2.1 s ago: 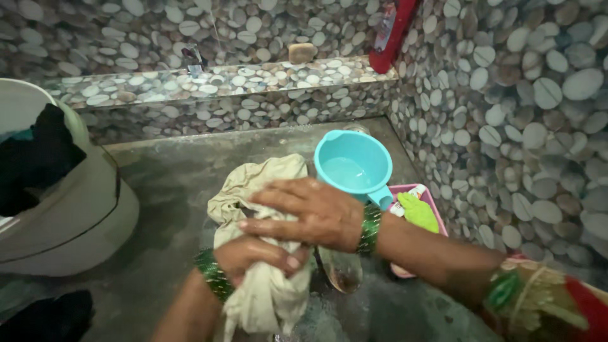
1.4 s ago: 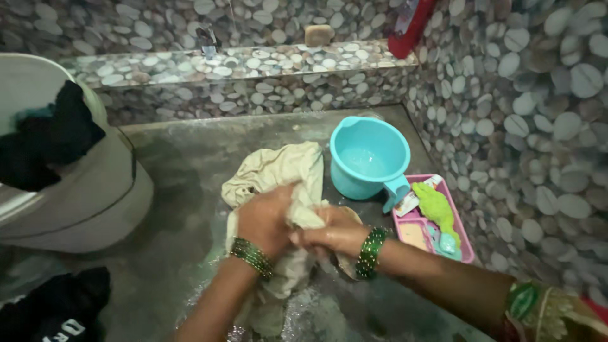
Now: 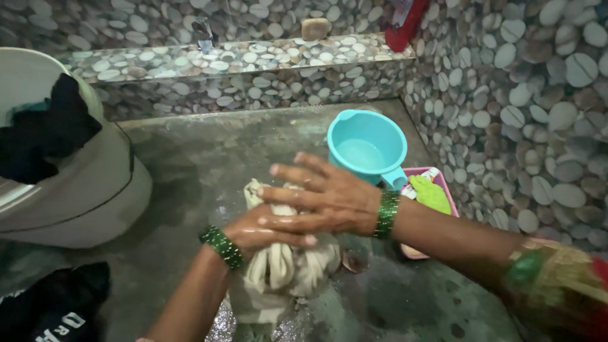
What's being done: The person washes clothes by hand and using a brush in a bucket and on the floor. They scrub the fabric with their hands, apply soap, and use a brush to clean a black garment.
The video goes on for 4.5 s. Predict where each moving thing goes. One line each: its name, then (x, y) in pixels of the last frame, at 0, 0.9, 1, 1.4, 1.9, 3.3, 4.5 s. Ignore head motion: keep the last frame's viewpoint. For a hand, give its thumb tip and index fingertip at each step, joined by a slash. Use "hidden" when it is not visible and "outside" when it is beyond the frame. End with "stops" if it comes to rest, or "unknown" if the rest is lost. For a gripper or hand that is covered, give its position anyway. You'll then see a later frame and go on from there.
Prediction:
cream cloth garment: (280, 256) (268, 242) (272, 211) (289, 249) (292, 186) (240, 219) (272, 260)
left hand: (308, 241)/(315, 209) (252, 162)/(242, 153) (242, 147)/(225, 142) (283, 165)/(269, 144) (318, 220)/(282, 158) (251, 216)/(230, 192) (249, 203)/(244, 200)
right hand: (303, 217)/(271, 219) (284, 244)/(285, 176) (264, 271)/(266, 184) (266, 224)/(260, 205) (290, 156)/(304, 144) (291, 191)/(295, 166) (267, 196)/(267, 192)

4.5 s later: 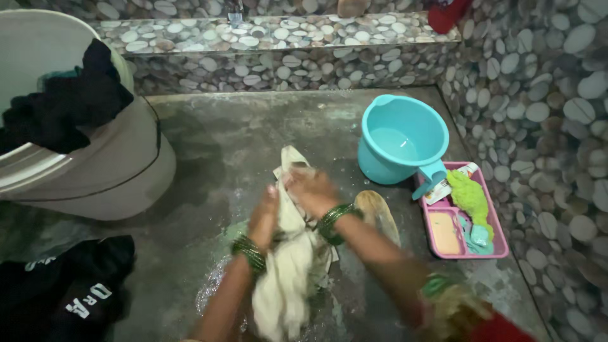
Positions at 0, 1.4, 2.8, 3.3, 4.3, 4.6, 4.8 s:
cream cloth garment: (293, 247) (247, 246) (238, 249) (265, 224) (284, 203) (286, 205) (276, 209)
left hand: (274, 188)/(267, 185) (289, 241)/(292, 222) (297, 255)/(291, 235) (284, 216)/(282, 176) (328, 252)/(327, 216) (285, 196)/(275, 180) (295, 209)/(273, 186)
right hand: (291, 182)/(290, 177) (291, 252)/(291, 228) (294, 257)/(297, 241) (321, 195)/(316, 201) (376, 131)/(362, 135) (303, 150)/(300, 124) (282, 220)/(283, 203)

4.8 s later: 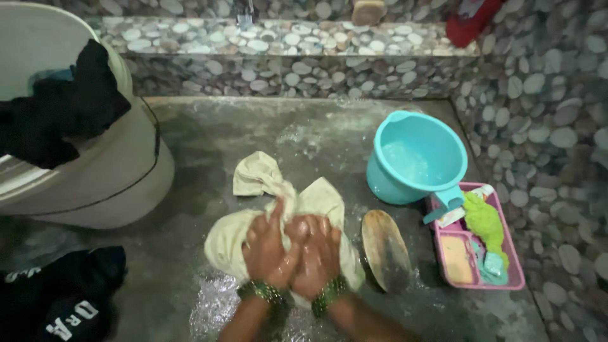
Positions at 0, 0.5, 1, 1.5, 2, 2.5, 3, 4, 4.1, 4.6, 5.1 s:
cream cloth garment: (280, 233) (286, 247) (305, 251) (306, 249) (300, 248) (324, 256) (327, 256) (329, 273) (319, 270) (315, 272) (316, 265)
small blue soap piece: (493, 263) (493, 263) (493, 263) (493, 263) (493, 263) (493, 263) (493, 263) (493, 263) (493, 263) (486, 257) (479, 250)
left hand: (301, 233)/(278, 206) (303, 205)/(303, 223) (281, 197)/(266, 161) (304, 235)/(295, 248) (301, 189)/(303, 176) (344, 186)/(308, 140) (371, 198)/(359, 187) (379, 233)/(387, 215) (377, 234)/(382, 221) (393, 228)/(367, 226) (319, 228)/(338, 217)
right hand: (286, 245)/(288, 226) (309, 233)/(309, 218) (294, 220)/(293, 196) (302, 253)/(297, 245) (302, 220)/(303, 225) (358, 178)/(348, 152) (409, 169)/(398, 165) (428, 276)/(415, 247) (403, 272)/(388, 238) (493, 279)/(480, 265) (475, 226)/(467, 228)

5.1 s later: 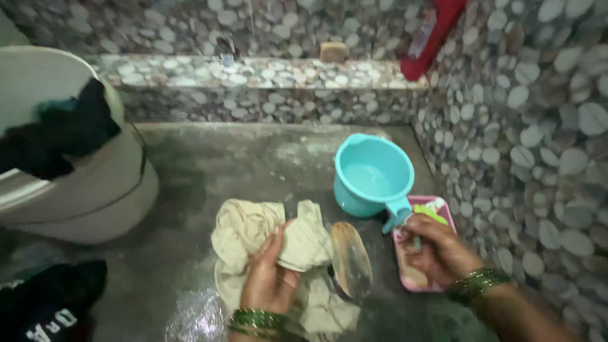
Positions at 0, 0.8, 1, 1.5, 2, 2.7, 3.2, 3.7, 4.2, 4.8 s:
cream cloth garment: (275, 261) (252, 260) (263, 261) (268, 263) (257, 260) (256, 256) (264, 267) (254, 257) (259, 269) (275, 256)
small blue soap piece: (415, 244) hidden hidden hidden (428, 265) stops
left hand: (277, 229)/(296, 220) (267, 243)/(294, 225) (301, 250)/(305, 221) (301, 237)/(306, 232) (287, 236)/(301, 241) (270, 246)/(279, 252) (281, 224)/(308, 219) (288, 238)/(309, 232) (299, 232)/(307, 230) (293, 237)/(304, 228)
right hand: (413, 224)/(407, 227) (277, 218)/(277, 210) (297, 189)/(292, 197) (418, 262)/(427, 262) (257, 302)/(269, 276) (238, 290)/(228, 286) (324, 194)/(302, 210) (262, 240)/(260, 232) (285, 218)/(286, 193) (310, 211)/(314, 216)

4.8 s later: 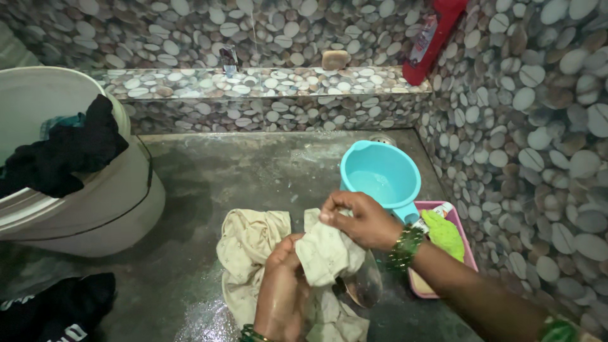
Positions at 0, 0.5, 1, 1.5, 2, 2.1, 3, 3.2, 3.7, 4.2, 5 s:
cream cloth garment: (285, 266) (261, 271) (273, 279) (262, 266) (258, 254) (263, 271) (291, 270) (263, 267) (270, 272) (273, 251) (264, 267)
left hand: (303, 247)/(313, 237) (303, 247)/(324, 244) (298, 250)/(313, 244) (305, 247)/(322, 249) (294, 249)/(310, 255) (301, 254)/(315, 261) (299, 226)/(310, 224) (289, 226)/(306, 233) (289, 227)/(317, 221) (312, 207)/(322, 207) (280, 224)/(321, 209)
right hand: (320, 221)/(324, 225) (266, 261)/(257, 228) (294, 217)/(292, 204) (289, 258)/(289, 254) (266, 241)/(252, 231) (279, 215)/(269, 205) (318, 205)/(324, 192) (265, 263)/(260, 249) (298, 211)/(292, 197) (355, 214)/(352, 203) (285, 238)/(288, 218)

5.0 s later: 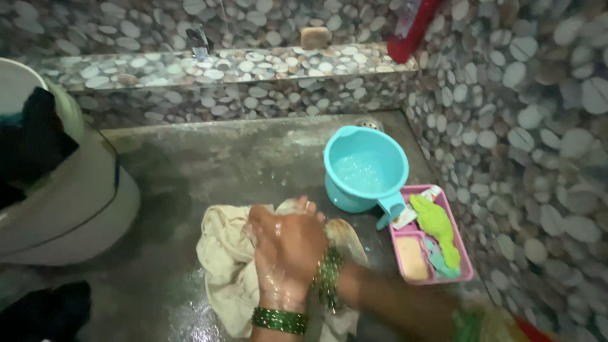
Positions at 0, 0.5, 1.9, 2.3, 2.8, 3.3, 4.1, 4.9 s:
cream cloth garment: (242, 266) (246, 270) (249, 280) (251, 271) (285, 272) (287, 297) (276, 279) (285, 271)
left hand: (257, 219)/(301, 199) (264, 230)/(289, 219) (278, 256)/(290, 225) (219, 203)/(233, 189) (315, 229)/(312, 205) (271, 239)/(276, 227) (263, 201)/(268, 157) (212, 166)/(251, 168)
right hand: (263, 233)/(265, 212) (269, 196)/(285, 181) (277, 210)/(276, 213) (274, 229)/(259, 214) (318, 226)/(295, 184) (258, 196)/(234, 182) (266, 192)/(268, 176) (232, 206)/(238, 179)

